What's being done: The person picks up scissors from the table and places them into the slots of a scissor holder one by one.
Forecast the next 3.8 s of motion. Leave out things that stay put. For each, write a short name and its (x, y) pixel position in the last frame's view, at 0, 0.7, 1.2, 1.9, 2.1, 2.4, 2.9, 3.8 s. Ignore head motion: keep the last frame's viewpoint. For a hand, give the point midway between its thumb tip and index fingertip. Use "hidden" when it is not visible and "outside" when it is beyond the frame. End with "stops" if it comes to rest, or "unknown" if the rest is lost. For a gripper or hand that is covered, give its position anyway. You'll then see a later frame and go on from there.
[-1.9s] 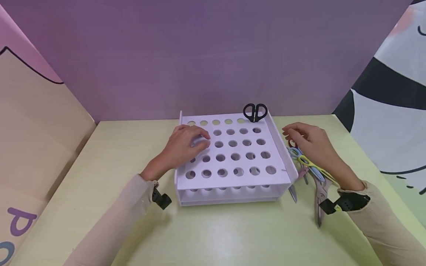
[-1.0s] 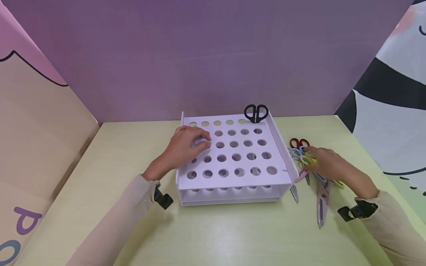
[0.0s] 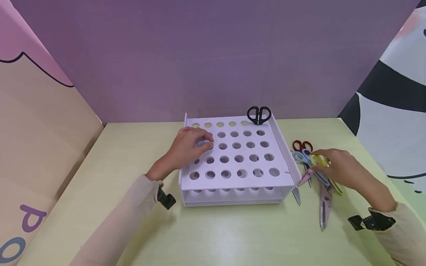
yellow scissors: (323, 163) (333, 162) (325, 153) (323, 129) (315, 127) (297, 124) (276, 128) (268, 138)
right hand: (315, 161) (327, 155) (327, 150) (329, 128) (323, 126) (302, 122) (281, 128) (268, 141)

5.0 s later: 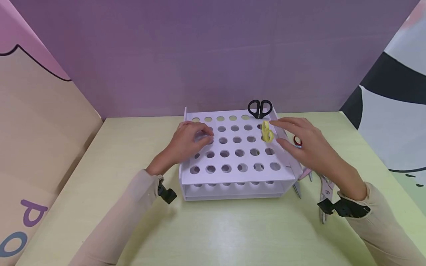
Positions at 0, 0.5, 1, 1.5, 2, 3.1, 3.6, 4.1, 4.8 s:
white scissors: (296, 188) (296, 188) (296, 188) (296, 188) (296, 188) (296, 188) hidden hidden (295, 149)
light blue scissors: hidden (308, 157) (308, 157) (308, 157) (305, 154) hidden hidden (311, 167) (311, 167)
right hand: (280, 133) (302, 136) (311, 144) (312, 146) (303, 152) (293, 155) unknown

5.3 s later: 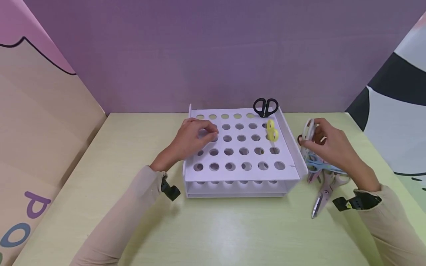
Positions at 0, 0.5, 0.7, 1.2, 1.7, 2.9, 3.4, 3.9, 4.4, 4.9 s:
white scissors: (307, 142) (313, 138) (317, 135) (323, 130) (334, 129) (306, 146) (291, 152) (286, 150) (293, 154) (293, 152)
right hand: (309, 133) (319, 131) (321, 130) (327, 128) (339, 123) (312, 145) (293, 156) (289, 152) (304, 150) (333, 145)

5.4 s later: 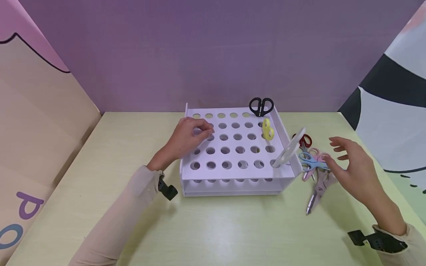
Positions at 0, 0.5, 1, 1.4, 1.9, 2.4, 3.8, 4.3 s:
light blue scissors: (317, 163) (317, 163) (316, 164) (311, 166) (310, 169) (311, 168) (351, 153) hidden
right hand: (331, 148) (338, 161) (320, 163) (309, 166) (307, 168) (306, 166) (351, 158) unknown

